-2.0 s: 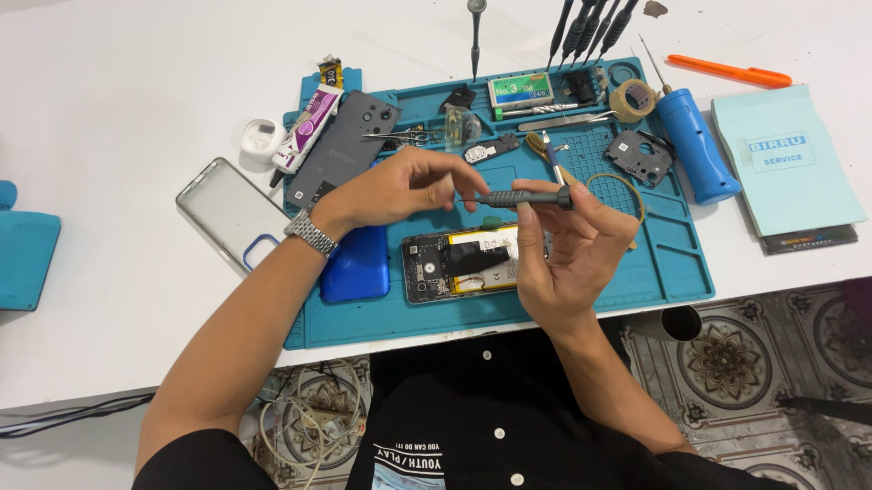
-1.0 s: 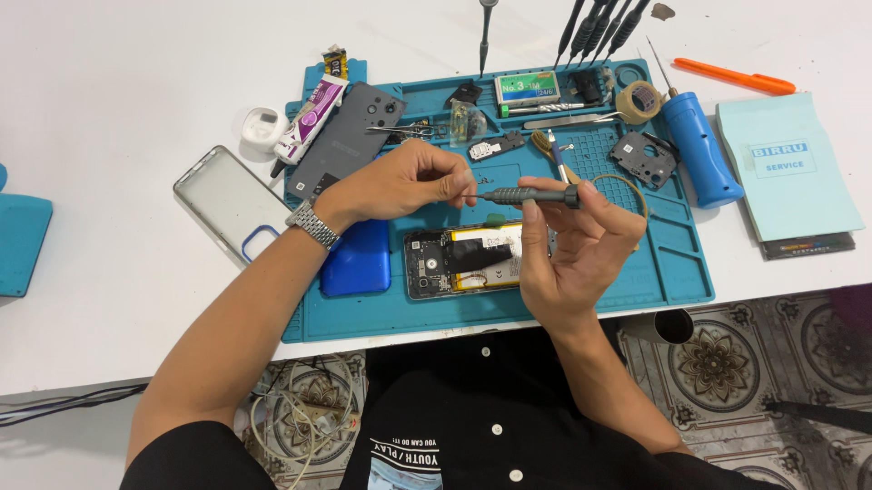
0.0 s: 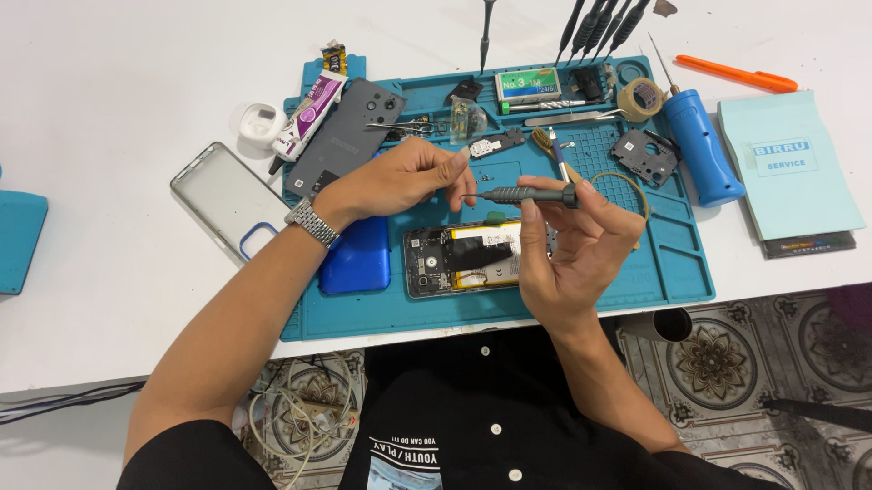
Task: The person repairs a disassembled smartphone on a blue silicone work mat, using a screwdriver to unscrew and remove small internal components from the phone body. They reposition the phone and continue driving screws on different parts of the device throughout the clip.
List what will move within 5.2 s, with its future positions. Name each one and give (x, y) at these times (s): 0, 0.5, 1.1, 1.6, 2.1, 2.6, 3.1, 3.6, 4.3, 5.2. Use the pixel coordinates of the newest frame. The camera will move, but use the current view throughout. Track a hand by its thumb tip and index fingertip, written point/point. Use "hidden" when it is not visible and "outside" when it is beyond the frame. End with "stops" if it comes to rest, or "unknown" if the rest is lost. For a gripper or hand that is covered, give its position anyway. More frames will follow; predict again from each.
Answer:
dark grey precision screwdriver: (525, 196) (523, 197) (524, 197) (524, 197) (448, 215) (441, 218) stops
left hand: (463, 159)/(449, 215) (465, 156)/(449, 212) (467, 162)/(449, 213) (466, 159)/(462, 207) (464, 140)/(469, 193) stops
right hand: (527, 206)/(578, 186) (525, 207)/(577, 187) (525, 207)/(574, 188) (525, 207)/(577, 187) (454, 227)/(478, 199) (450, 224)/(471, 197) (450, 224)/(468, 196) (449, 224)/(467, 196) (445, 230)/(455, 205) (445, 230)/(458, 205)

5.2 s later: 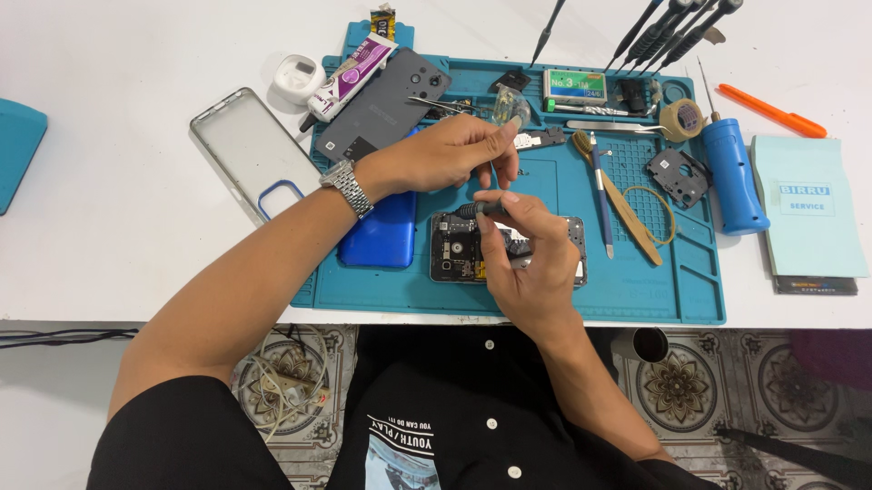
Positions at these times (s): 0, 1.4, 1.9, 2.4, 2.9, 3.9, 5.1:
dark grey precision screwdriver: (478, 208) (478, 209) (478, 209) (586, 211) (653, 191) (658, 194) (653, 199)
opened smartphone with exposed battery: (507, 249) (507, 249) (507, 249) (508, 252) (519, 257) (550, 228) (473, 248)
left hand: (515, 128)/(505, 184) (514, 128)/(506, 183) (513, 128)/(504, 182) (457, 277)/(435, 197) (458, 293)/(456, 221) (527, 216)/(510, 199) (538, 195)/(519, 188)
right hand: (482, 220)/(508, 196) (480, 220)/(505, 197) (479, 221)/(504, 198) (590, 222)/(654, 229) (661, 204)/(723, 218) (673, 206)/(736, 214) (670, 207)/(728, 189)

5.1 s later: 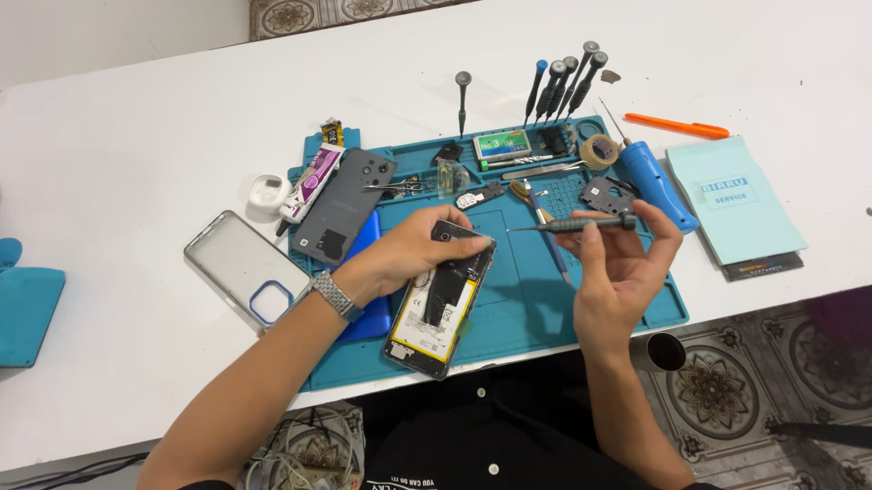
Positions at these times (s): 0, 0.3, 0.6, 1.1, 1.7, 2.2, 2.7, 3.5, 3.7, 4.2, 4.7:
dark grey precision screwdriver: (576, 225) (572, 227) (571, 226) (569, 229) (561, 234) (560, 239) (558, 239) (555, 243) stops
left hand: (482, 242)/(470, 237) (492, 256)/(479, 239) (492, 259)/(479, 241) (489, 255)/(478, 240) (488, 245)/(481, 244) (482, 236)/(479, 245) (491, 237)/(484, 241) (490, 256)/(481, 243) stops
right hand: (592, 228)/(633, 203) (586, 230)/(628, 206) (583, 230)/(622, 204) (581, 232)/(624, 207) (568, 237)/(610, 212) (565, 239)/(602, 214) (567, 238)/(604, 214) (561, 243)/(600, 223) (560, 245)/(600, 224) (559, 246)/(597, 226) (555, 248)/(595, 229)

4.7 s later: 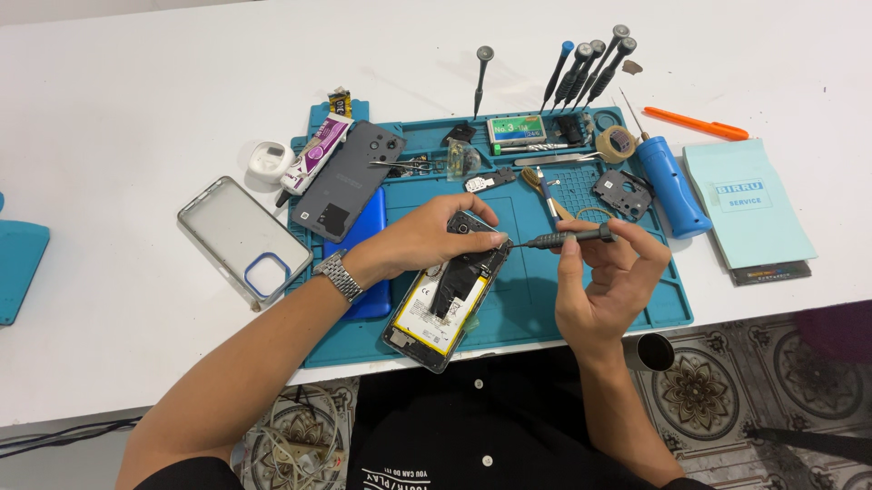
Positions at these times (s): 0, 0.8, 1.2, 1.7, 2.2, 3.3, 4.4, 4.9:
dark grey precision screwdriver: (565, 238) (565, 240) (563, 243) (552, 250) (539, 252) (541, 249) (542, 243) (541, 241)
right hand: (568, 241)/(612, 224) (570, 241)/(614, 224) (566, 246)/(612, 228) (551, 253)/(593, 242) (521, 259)/(551, 240) (524, 264)/(560, 242) (534, 256)/(569, 228) (531, 256)/(567, 226)

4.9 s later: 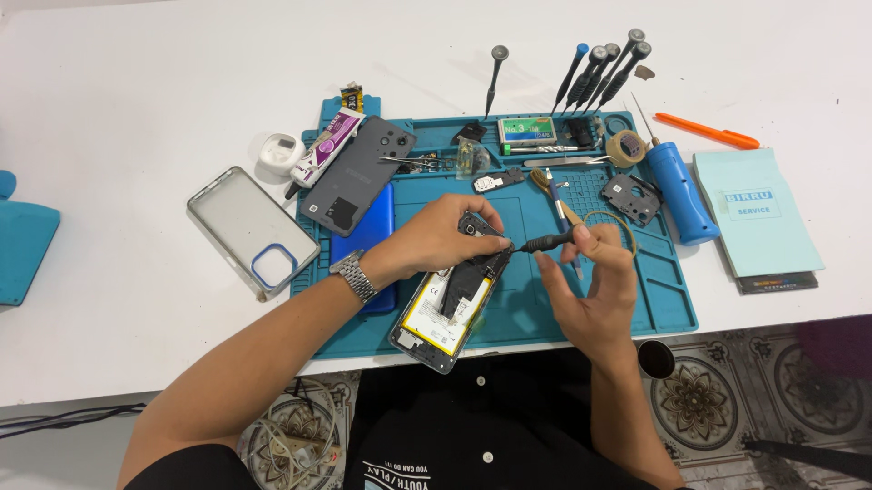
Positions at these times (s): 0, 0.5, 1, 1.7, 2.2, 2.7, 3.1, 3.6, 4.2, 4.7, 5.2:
dark grey precision screwdriver: (549, 242) (547, 242) (547, 248) (549, 242) (548, 242) (550, 243) (549, 244) (551, 247) (552, 242) (559, 232) (617, 228)
opened smartphone with exposed battery: (451, 293) (452, 293) (451, 291) (452, 291) (451, 288) (450, 289) (452, 290) (451, 290) (452, 289) (452, 290) (486, 261)
left hand: (505, 246)/(493, 239) (507, 246)/(494, 239) (506, 246)/(493, 240) (508, 245)/(495, 239) (508, 239)/(495, 236) (508, 238)/(495, 236) (509, 238)/(496, 236) (509, 238)/(495, 237) (508, 238)/(494, 235) (509, 240)/(498, 237) (494, 197)/(495, 190)
right hand: (537, 257)/(576, 227) (536, 264)/(576, 234) (543, 268)/(575, 246) (535, 262)/(578, 229) (542, 258)/(579, 228) (545, 263)/(577, 236) (544, 258)/(575, 233) (543, 257)/(576, 235) (543, 256)/(579, 233) (557, 242)/(598, 205) (628, 236)/(674, 232)

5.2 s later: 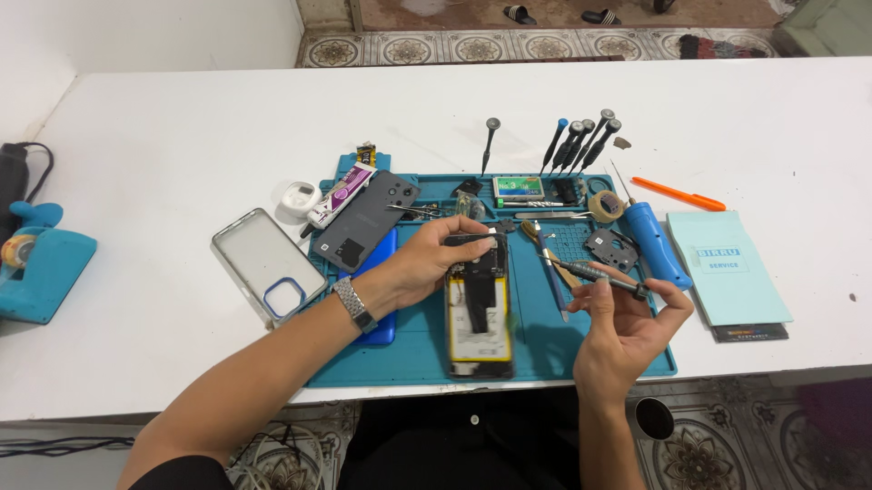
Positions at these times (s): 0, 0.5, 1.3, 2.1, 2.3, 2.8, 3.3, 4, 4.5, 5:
dark grey precision screwdriver: (594, 275) (595, 273) (543, 283) (530, 278) (526, 277) (521, 278) (516, 283) stops
opened smartphone with exposed battery: (478, 304) (485, 297) (469, 334) stops
left hand: (485, 245)/(487, 239) (480, 267)/(492, 234) (443, 373)/(428, 296) (475, 305)/(475, 261) (476, 303)/(472, 260) (478, 279)/(476, 255) (473, 265)/(472, 251) (471, 266)/(463, 262) stops
right hand: (604, 282)/(644, 280) (606, 281)/(644, 280) (552, 285)/(571, 291) (539, 293)/(552, 289) (537, 295)/(550, 291) (545, 300)/(552, 291) (541, 306)/(551, 296) stops

